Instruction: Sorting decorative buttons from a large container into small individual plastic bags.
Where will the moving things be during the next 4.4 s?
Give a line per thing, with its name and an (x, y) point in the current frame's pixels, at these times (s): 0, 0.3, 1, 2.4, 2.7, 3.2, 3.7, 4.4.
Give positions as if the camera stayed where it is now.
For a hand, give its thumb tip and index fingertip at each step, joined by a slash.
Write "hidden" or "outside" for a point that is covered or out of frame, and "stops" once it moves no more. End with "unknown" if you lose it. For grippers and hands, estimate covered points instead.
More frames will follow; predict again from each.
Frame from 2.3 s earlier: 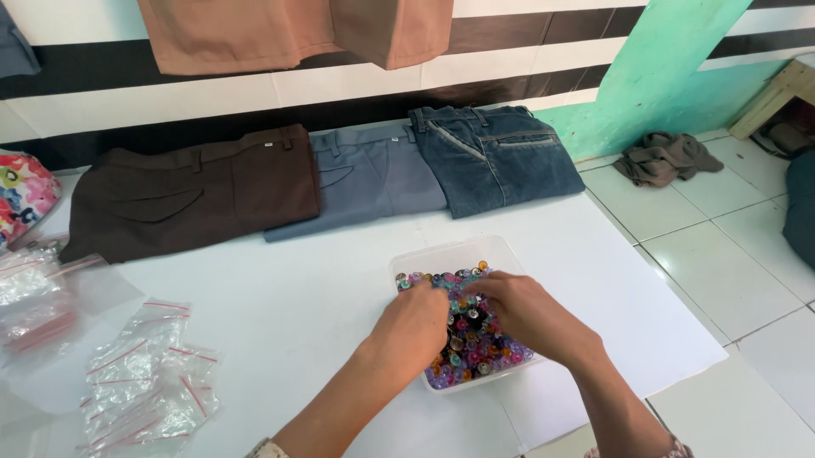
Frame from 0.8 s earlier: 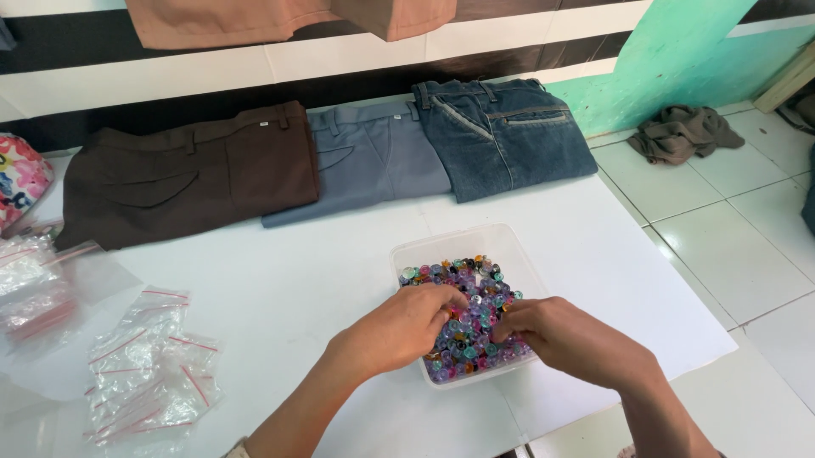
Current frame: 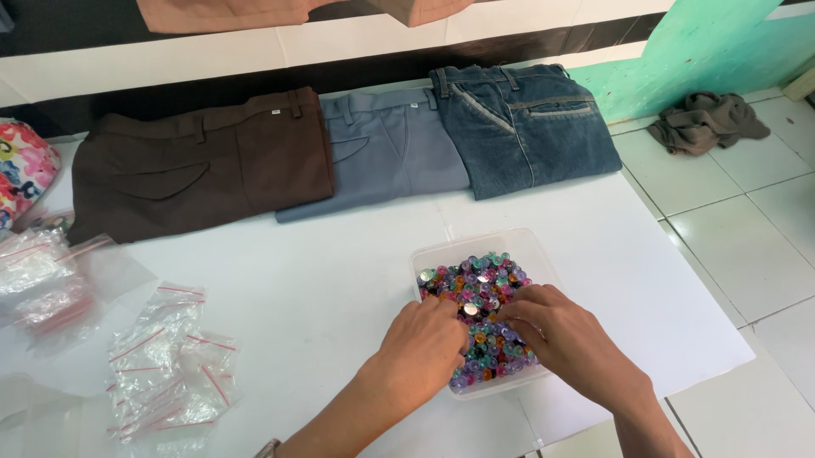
left hand: (459, 358)/(448, 357) (450, 357)/(446, 361) (435, 348)/(442, 357) (316, 348)/(320, 348) (320, 345)/(317, 335) (429, 275)/(433, 281) (431, 269)/(430, 285) (400, 313)/(396, 307)
right hand: (513, 323)/(497, 322) (502, 306)/(487, 309) (514, 287)/(501, 292) (344, 342)/(342, 339) (345, 347)/(344, 335) (484, 295)/(475, 285) (485, 303)/(480, 293) (464, 311)/(465, 302)

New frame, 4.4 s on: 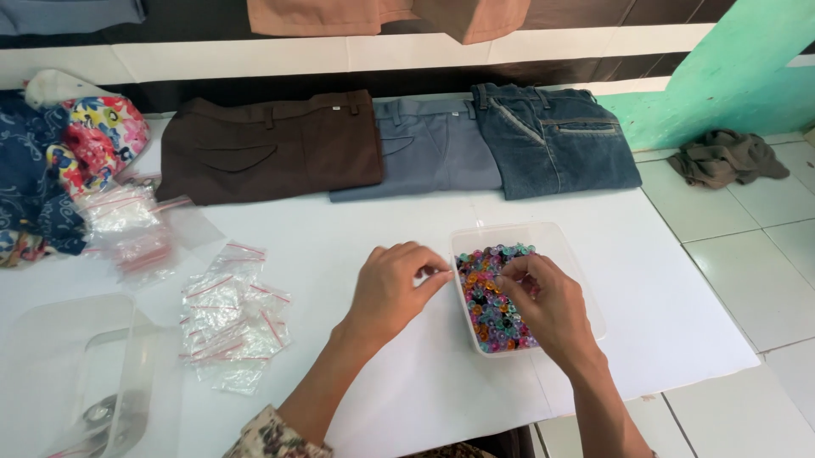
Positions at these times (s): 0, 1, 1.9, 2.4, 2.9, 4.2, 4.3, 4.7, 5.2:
dark metal button: (429, 270) (357, 325) (368, 329) stops
silver metal button: (499, 280) (382, 320) stops
dark metal button: hidden hidden hidden hidden hidden hidden (529, 273) (518, 277) (360, 316)
left hand: (447, 276)/(444, 270) (360, 328)/(361, 316) (478, 312)/(477, 312) (477, 310)/(485, 307) (478, 295)/(488, 283) (513, 280)/(514, 279) (527, 278)/(527, 269) (513, 282)/(522, 267) (351, 318)/(365, 303)
right hand: (501, 282)/(502, 275) (389, 335)/(385, 322) (551, 291)/(528, 277) (531, 320)/(516, 316) (522, 322)/(516, 319) (529, 294)/(527, 281) (533, 294)/(532, 280) (539, 304)/(535, 296) (527, 287)/(526, 285)

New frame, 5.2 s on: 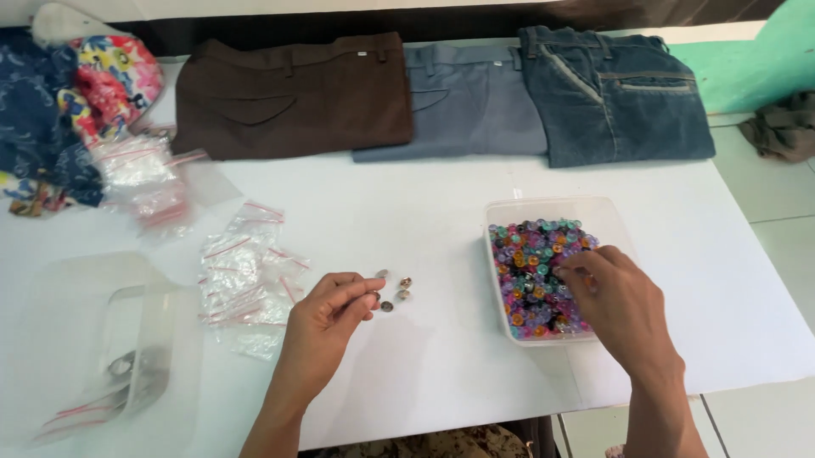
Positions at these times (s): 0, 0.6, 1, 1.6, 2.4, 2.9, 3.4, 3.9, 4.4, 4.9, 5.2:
dark metal button: (377, 298) (391, 319) (388, 323) (384, 329) stops
silver metal button: (558, 270) (407, 317) (404, 310) stops
left hand: (368, 299)/(383, 283) (385, 329)/(392, 317) (389, 319)/(393, 300) (514, 291)/(530, 269) (511, 287)/(529, 271) (514, 291)/(528, 278) (529, 283)/(528, 277) (522, 272)/(520, 269) (519, 272)/(518, 269) (518, 274)/(516, 271) (519, 278)/(520, 275)
right hand: (566, 274)/(564, 271) (413, 319)/(411, 312) (424, 338)/(413, 320) (561, 334)/(509, 338) (553, 291)/(549, 306) (544, 292)/(546, 307) (542, 286)/(535, 277) (549, 324)/(523, 321) (590, 274)/(565, 262) (545, 288)/(545, 281) (549, 285)/(551, 280)

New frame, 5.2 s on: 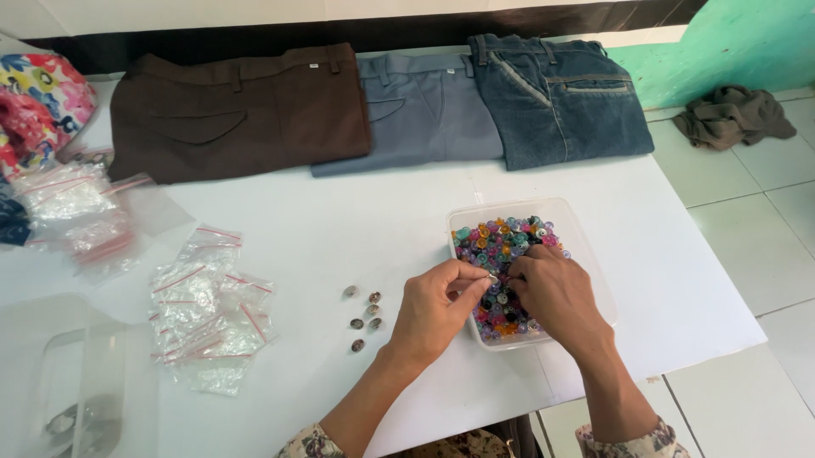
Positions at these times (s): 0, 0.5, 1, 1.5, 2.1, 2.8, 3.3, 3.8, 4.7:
bronze metal button: (492, 277) (351, 357) (360, 357) stops
bronze metal button: hidden (411, 352) (376, 352) stops
left hand: (485, 282)/(486, 279) (343, 369)/(344, 365) (354, 362)/(349, 358) (342, 361)/(345, 348) (387, 350)/(395, 335) (507, 285)/(508, 277) (497, 276)/(502, 255) (495, 271)/(504, 256) (511, 270)/(505, 262)
right hand: (515, 284)/(517, 279) (416, 359)/(411, 346) (384, 352)/(382, 343) (382, 353)/(380, 338) (453, 385)/(437, 370) (558, 304)/(522, 309) (526, 277)/(517, 270) (517, 271)/(518, 267) (537, 254)/(530, 250)

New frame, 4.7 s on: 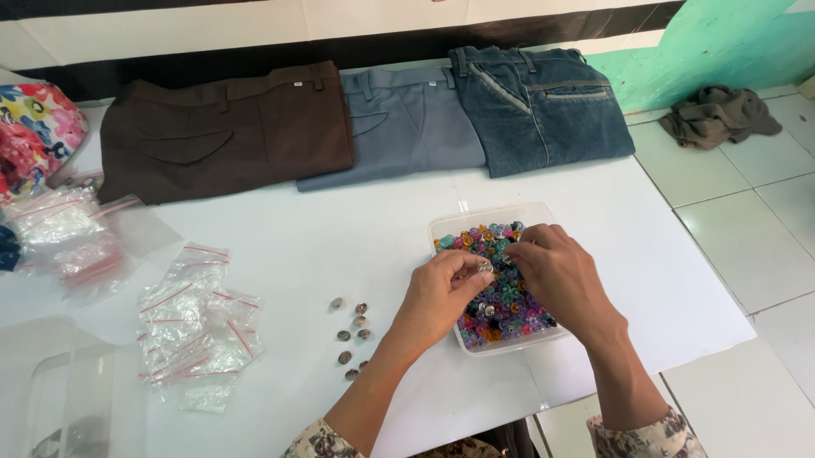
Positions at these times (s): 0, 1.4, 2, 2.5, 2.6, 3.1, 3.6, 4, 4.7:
round metal button: (485, 267) (332, 267) (332, 291) hidden hidden hidden (323, 297) (323, 297) hidden
round metal button: hidden (383, 291) (352, 284) (349, 283) (349, 283) (349, 283) (349, 283) hidden hidden
small clear zip bag with red seal: (201, 263) (201, 263) (201, 263) (196, 262) (195, 255) (197, 233) (314, 268) (310, 265) (320, 288)
left hand: (489, 273)/(485, 266) (341, 274)/(338, 261) (337, 290)/(332, 277) (194, 318)/(186, 305) (196, 323)/(187, 310) (191, 325)/(180, 311) (309, 272)/(302, 276) (310, 272)/(294, 286) (338, 308)/(315, 254)
right hand: (517, 257)/(510, 254) (384, 294)/(379, 286) (353, 288)/(355, 279) (217, 250)/(221, 239) (208, 250)/(220, 230) (206, 250)/(213, 233) (335, 282)/(334, 260) (329, 289)/(327, 265) (329, 312)/(328, 307)

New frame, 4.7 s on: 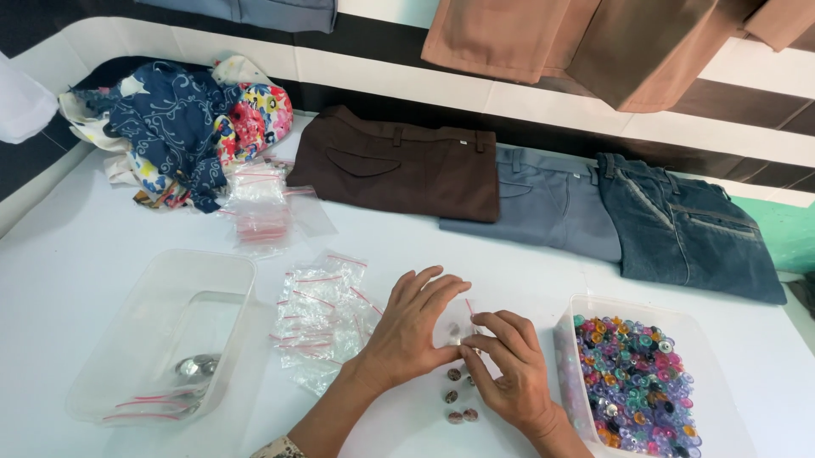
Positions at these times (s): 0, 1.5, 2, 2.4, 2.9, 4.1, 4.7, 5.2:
small clear zip bag with red seal: (458, 321) (436, 312) (441, 319) (443, 320) (439, 312) (446, 327) (446, 329) (437, 314)
left hand: (466, 347)/(466, 287) (454, 334)/(450, 290) (458, 342)/(457, 297) (459, 344)/(459, 299) (454, 335)/(452, 290) (459, 351)/(462, 304) (461, 352)/(465, 307) (451, 337)/(450, 290)
right hand: (465, 347)/(465, 341) (476, 319)/(472, 309) (473, 326)/(469, 310) (472, 327)/(469, 311) (474, 351)/(470, 336) (476, 337)/(471, 319) (470, 336)/(467, 319) (466, 356)/(463, 349)

